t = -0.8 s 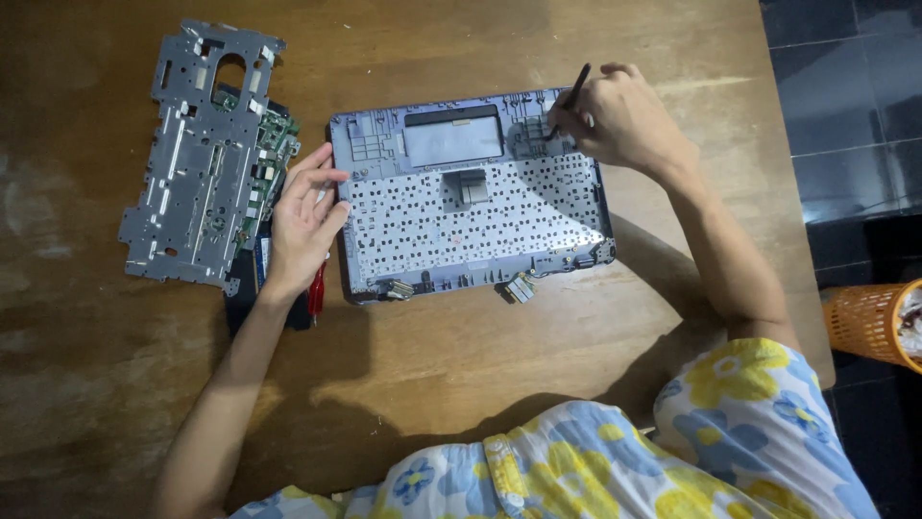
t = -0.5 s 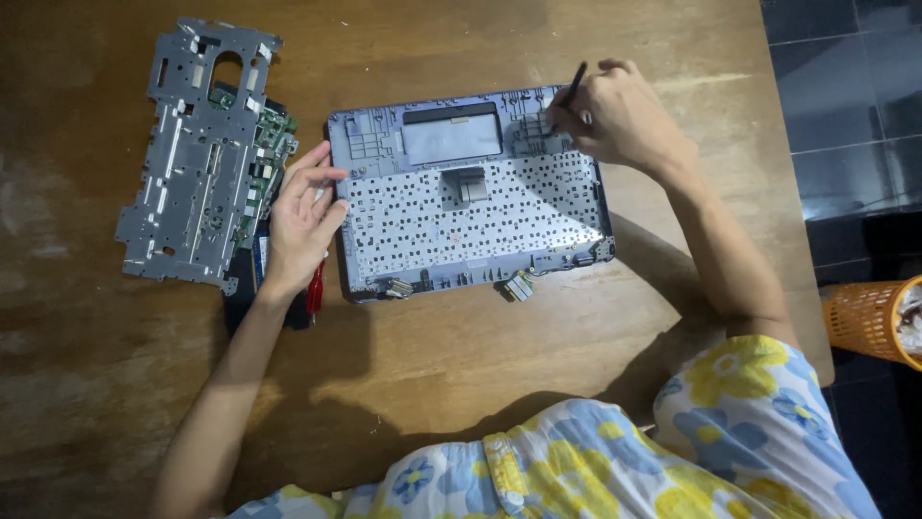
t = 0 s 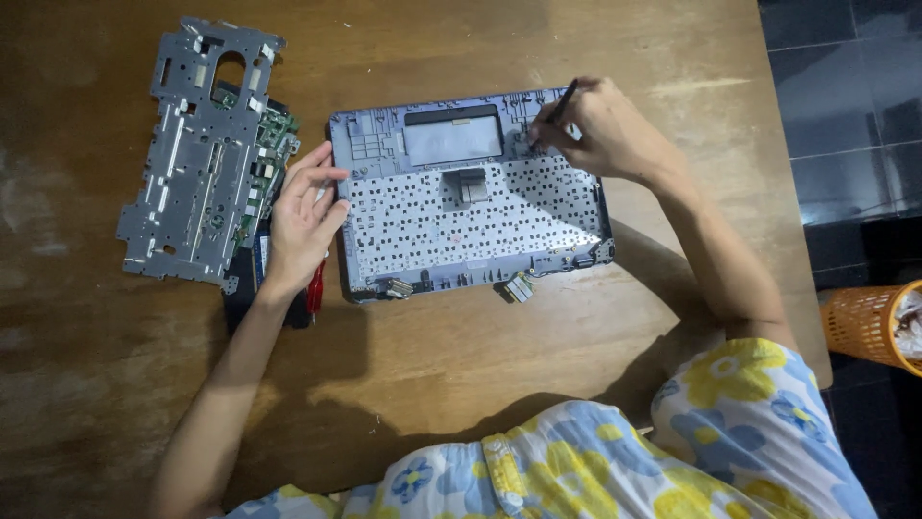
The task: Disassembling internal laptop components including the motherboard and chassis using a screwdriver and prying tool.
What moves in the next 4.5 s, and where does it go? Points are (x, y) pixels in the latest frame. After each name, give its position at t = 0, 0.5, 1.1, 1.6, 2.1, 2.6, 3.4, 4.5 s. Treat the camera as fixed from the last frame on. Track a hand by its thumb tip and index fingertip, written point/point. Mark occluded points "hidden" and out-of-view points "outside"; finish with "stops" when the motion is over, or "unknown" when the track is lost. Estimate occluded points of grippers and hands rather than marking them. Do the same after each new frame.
thin black brush: (555, 114) (540, 117) (550, 126) (600, 113) (605, 117) (608, 114) (600, 141) (599, 169)
right hand: (536, 135)/(533, 137) (513, 142)/(516, 151) (527, 150)/(536, 160) (581, 127)/(587, 142) (582, 133)/(589, 141) (590, 136)/(594, 148) (582, 174)/(600, 183) (587, 194)/(598, 202)

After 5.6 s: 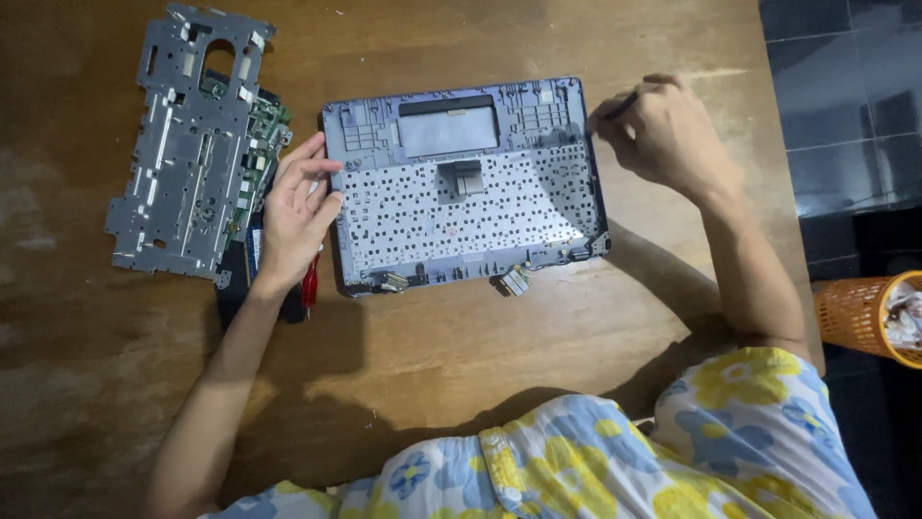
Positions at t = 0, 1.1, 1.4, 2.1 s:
thin black brush: (614, 112) (539, 165) (553, 173) (570, 170)
crumpled white tissue: hidden hidden (306, 188) (320, 174)
left hand: (339, 201)/(342, 171) (342, 203)/(344, 175) (320, 192)/(333, 182) (316, 187)/(313, 168)
right hand: (592, 130)/(601, 135) (523, 167)/(522, 177) (529, 176)/(530, 184) (540, 171)/(524, 173)

